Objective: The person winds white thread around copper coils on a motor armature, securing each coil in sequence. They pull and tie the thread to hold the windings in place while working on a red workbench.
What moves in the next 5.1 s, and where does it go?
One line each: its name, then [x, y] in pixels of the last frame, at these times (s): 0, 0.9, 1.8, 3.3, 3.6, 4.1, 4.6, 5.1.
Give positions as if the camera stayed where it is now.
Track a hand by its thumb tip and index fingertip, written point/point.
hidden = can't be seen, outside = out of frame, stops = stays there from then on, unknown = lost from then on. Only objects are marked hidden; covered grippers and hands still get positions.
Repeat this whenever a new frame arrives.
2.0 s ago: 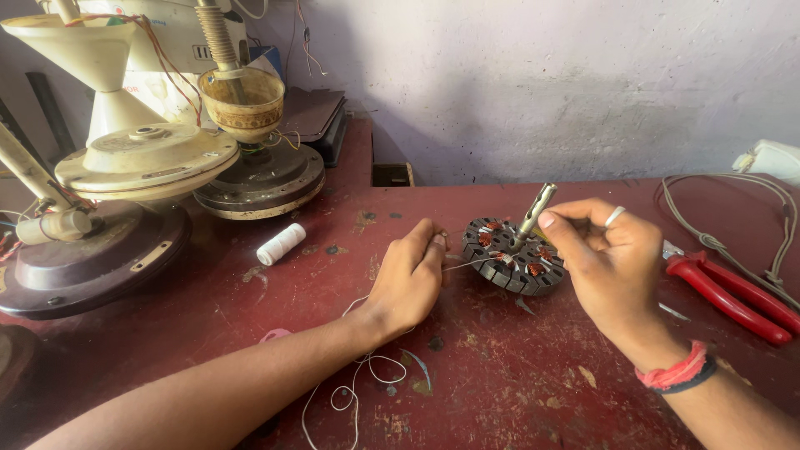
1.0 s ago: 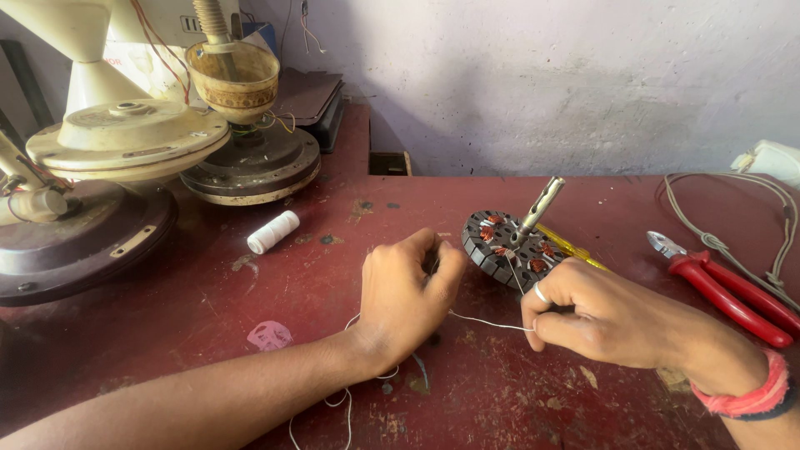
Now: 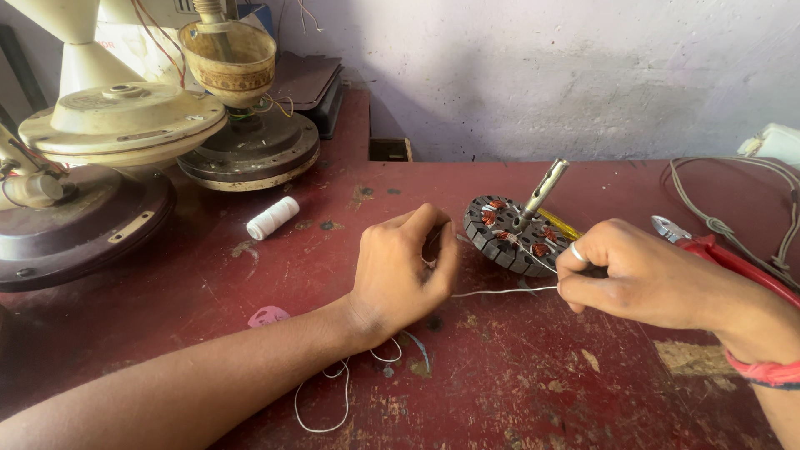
length of white thread: [498, 291] [501, 283] [503, 262] [345, 365] [345, 366] [345, 364] stops
left hand: [450, 234]/[442, 233] [463, 231]/[449, 230] [478, 248]/[460, 253] [463, 240]/[468, 232] [469, 246]/[470, 233] [460, 238]/[461, 226] [455, 228]/[453, 219] [437, 238]/[448, 206]
right hand: [568, 292]/[589, 311] [564, 298]/[586, 314] [534, 235]/[544, 256] [506, 207]/[504, 197] [487, 232]/[477, 214] [503, 252]/[490, 232] [487, 280]/[471, 260] [467, 280]/[466, 269]

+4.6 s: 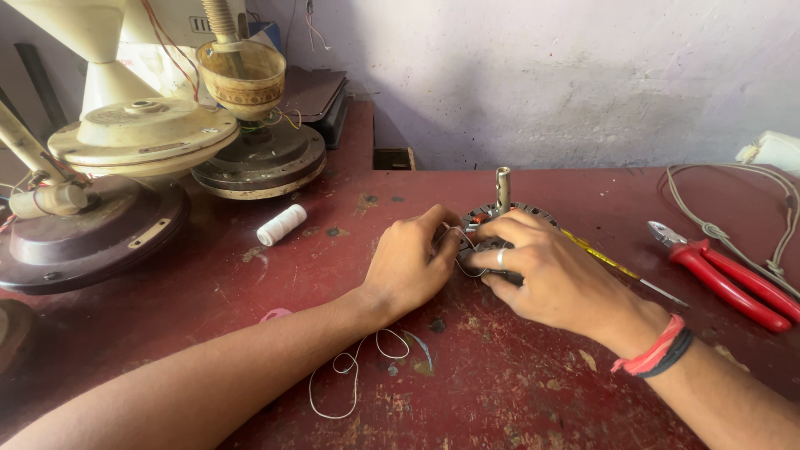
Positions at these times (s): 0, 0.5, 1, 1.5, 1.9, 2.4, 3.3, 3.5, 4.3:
length of white thread: [352, 363] [354, 359] [460, 335] [416, 349] [426, 322] [450, 277] [427, 257] [428, 261] [433, 328]
left hand: [457, 234]/[454, 225] [439, 243]/[449, 212] [476, 261]/[448, 289] [480, 285]/[453, 302] [455, 261]/[475, 248] [435, 213]/[442, 230] [340, 204]/[322, 217] [362, 344]/[339, 353] [488, 290]/[417, 312]
right hand: [488, 283]/[472, 264] [468, 283]/[467, 273] [426, 446]/[413, 425] outside/[415, 449] [495, 336]/[470, 305] [518, 238]/[530, 182] [413, 366]/[416, 320] [416, 334]/[422, 302] outside

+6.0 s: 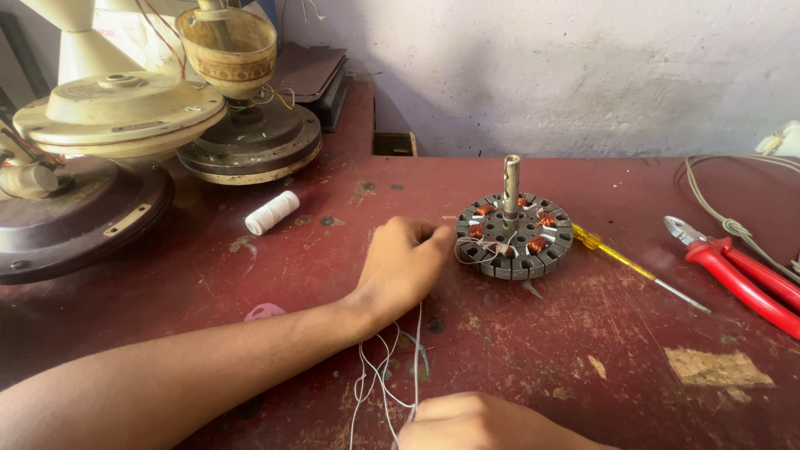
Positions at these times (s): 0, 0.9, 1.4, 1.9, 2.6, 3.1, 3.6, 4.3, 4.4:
left hand: [446, 230]/[441, 255] [462, 243]/[454, 250] [491, 257]/[480, 262] [488, 248]/[478, 252] [486, 263]/[484, 260] [486, 254]/[482, 254] stops

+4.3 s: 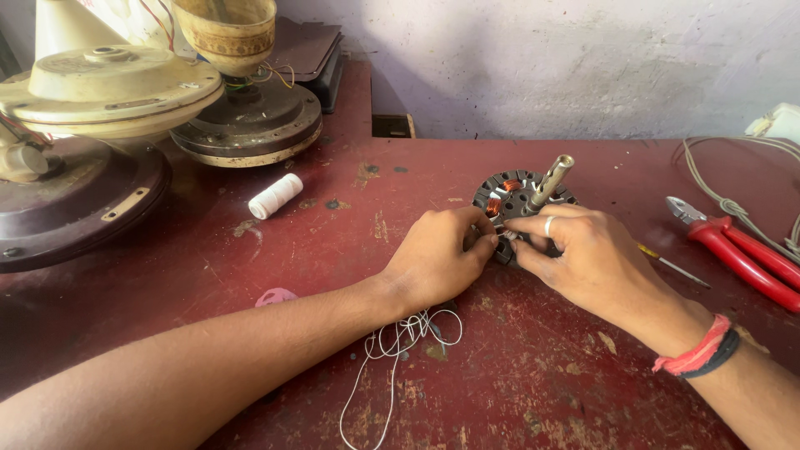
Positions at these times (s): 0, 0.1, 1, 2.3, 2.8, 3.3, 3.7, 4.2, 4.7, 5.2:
left hand: [491, 240]/[487, 238] [491, 239]/[487, 237] [471, 232]/[482, 233] [459, 196]/[464, 183] [488, 248]/[494, 219] [486, 263]/[518, 231] [514, 238]/[505, 234] stops
right hand: [516, 251]/[512, 224] [516, 250]/[509, 222] [497, 234]/[502, 217] [464, 275]/[473, 270] [428, 360]/[443, 347] [440, 355]/[458, 352] [437, 364]/[458, 358] [440, 360]/[462, 360] [434, 371]/[448, 365] [434, 374]/[452, 370]

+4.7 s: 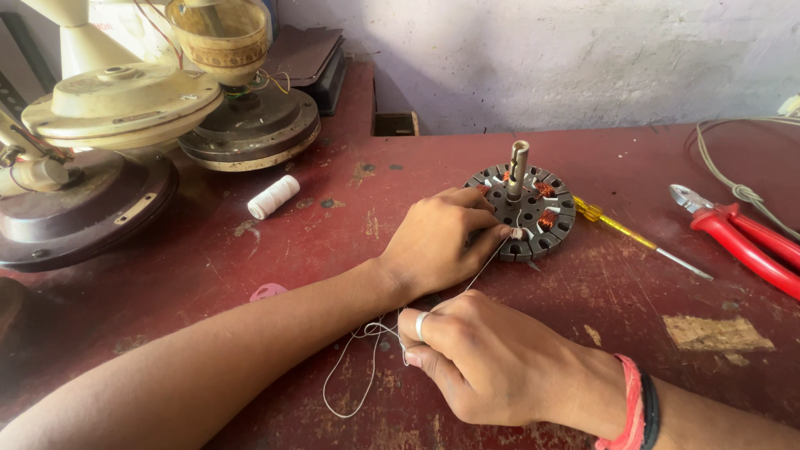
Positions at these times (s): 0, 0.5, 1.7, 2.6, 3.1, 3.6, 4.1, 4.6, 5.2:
length of white thread: [376, 331] [379, 331] [378, 336] [394, 344] [394, 346] [388, 342] [390, 341] [390, 338] [386, 328]
left hand: [503, 234]/[491, 233] [502, 236]/[494, 232] [500, 234]/[495, 226] [495, 259]/[489, 249] [488, 268]/[492, 261] [486, 262]/[501, 258] [480, 253]/[480, 252] [485, 258]/[486, 259] [479, 261]/[470, 281]
right hand: [415, 361]/[429, 356] [415, 364]/[432, 361] [407, 385]/[422, 375] [523, 231]/[521, 219] [520, 239]/[524, 232] [519, 242]/[521, 231] [522, 239]/[525, 234] [519, 231]/[520, 228] [530, 231]/[513, 209]

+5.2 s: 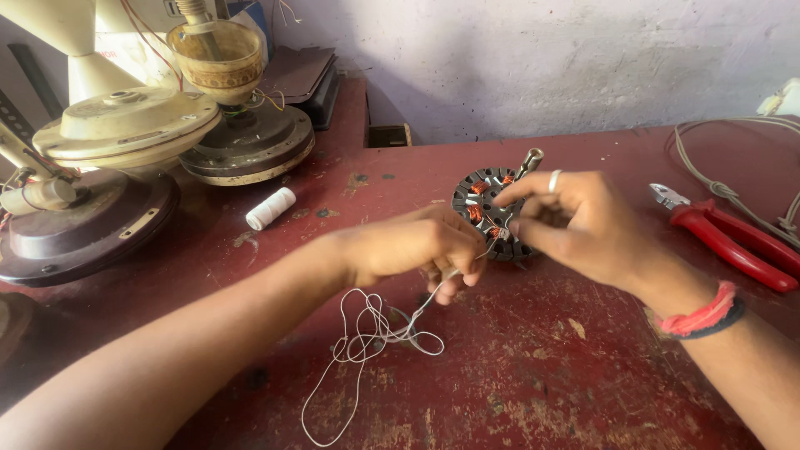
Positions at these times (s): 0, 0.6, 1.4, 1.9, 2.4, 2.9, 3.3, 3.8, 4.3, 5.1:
length of white thread: [381, 330] [364, 164] [394, 208] [409, 254] [417, 244] [380, 313] [479, 391] [482, 394] [482, 341] [480, 335]
left hand: [467, 261]/[460, 281] [284, 145]/[281, 154] [297, 124]/[294, 115] [414, 188]/[414, 195] [327, 129]/[319, 122] [293, 91]/[287, 88] [475, 300]/[463, 278] [476, 342]/[470, 329] [478, 234]/[471, 242] [474, 237]/[462, 247]
right hand: [516, 232]/[499, 212] [495, 236]/[496, 235] [475, 302]/[481, 300] [496, 235]/[473, 182] [486, 347]/[490, 352] [556, 435]/[510, 431] [521, 201]/[499, 209] [493, 225]/[485, 229] [493, 208]/[487, 209] [505, 200]/[502, 200]

